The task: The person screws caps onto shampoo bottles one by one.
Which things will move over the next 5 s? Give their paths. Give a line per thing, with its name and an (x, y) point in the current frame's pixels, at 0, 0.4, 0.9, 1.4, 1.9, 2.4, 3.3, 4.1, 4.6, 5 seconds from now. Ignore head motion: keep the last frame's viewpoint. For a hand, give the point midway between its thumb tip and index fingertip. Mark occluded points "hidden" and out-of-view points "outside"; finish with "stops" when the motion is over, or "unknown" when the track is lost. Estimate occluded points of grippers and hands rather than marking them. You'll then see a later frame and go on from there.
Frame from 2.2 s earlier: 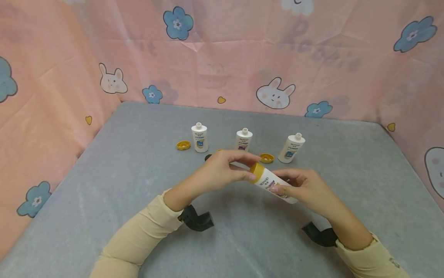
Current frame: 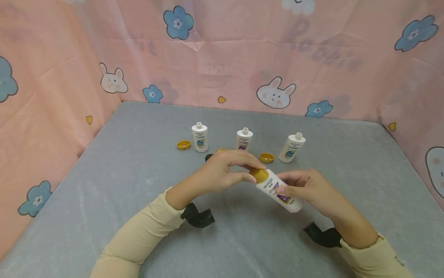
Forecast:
white shampoo bottle with purple label: (280, 191) (279, 183) (280, 183) (281, 187) (284, 181) (280, 182) stops
gold oval bottle cap: (259, 175) (259, 169) (258, 170) (259, 172) (263, 167) (259, 169) stops
left hand: (266, 175) (265, 168) (265, 170) (265, 171) (268, 165) stops

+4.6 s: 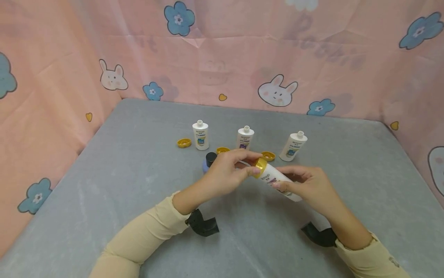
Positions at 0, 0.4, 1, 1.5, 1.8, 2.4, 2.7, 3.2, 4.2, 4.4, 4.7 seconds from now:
white shampoo bottle with purple label: (281, 183) (282, 184) (282, 182) (282, 185) (282, 185) (282, 188) (283, 190) (280, 184) (263, 181) (262, 182) (261, 184)
right hand: (277, 177) (279, 177) (278, 176) (279, 177) (280, 178) (280, 180) (281, 182) (281, 176) (271, 176) (270, 177) (268, 179)

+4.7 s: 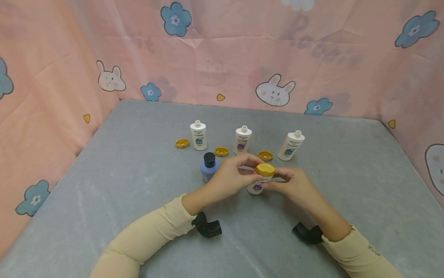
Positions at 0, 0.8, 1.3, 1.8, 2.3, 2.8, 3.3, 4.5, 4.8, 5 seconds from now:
white shampoo bottle with blue label: (199, 136) (199, 136) (199, 136) (199, 136) (199, 136) (199, 136) (198, 138) (210, 115) (223, 104) (236, 99)
gold oval bottle cap: (182, 144) (182, 144) (182, 144) (182, 144) (182, 144) (182, 144) (182, 145) (181, 133) (185, 130) (189, 129)
left hand: (268, 170) (221, 129) (191, 124) (187, 125) (184, 129) (189, 138) (191, 142) (192, 132) (196, 128) (200, 128)
right hand: (266, 179) (279, 136) (254, 88) (228, 84) (207, 108) (202, 124) (204, 131) (217, 107) (231, 94) (244, 89)

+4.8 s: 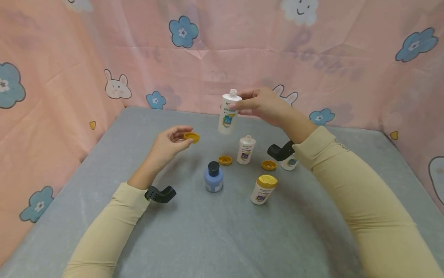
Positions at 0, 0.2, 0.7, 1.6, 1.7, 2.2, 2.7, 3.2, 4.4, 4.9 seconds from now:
white shampoo bottle with blue label: (229, 113) (242, 108) (275, 121) (277, 146) (276, 147) (270, 155) stops
gold oval bottle cap: (191, 137) (196, 137) (213, 138) (233, 140) (235, 138) (241, 136) (249, 140) (248, 138) (252, 145) (253, 147)
left hand: (200, 136) (204, 135) (221, 136) (237, 139) (240, 138) (247, 134) (256, 138) (255, 136) (257, 143) (259, 145)
right hand: (236, 103) (249, 98) (281, 108) (281, 133) (279, 134) (273, 144) (268, 144) (268, 148) (262, 151) (261, 152)

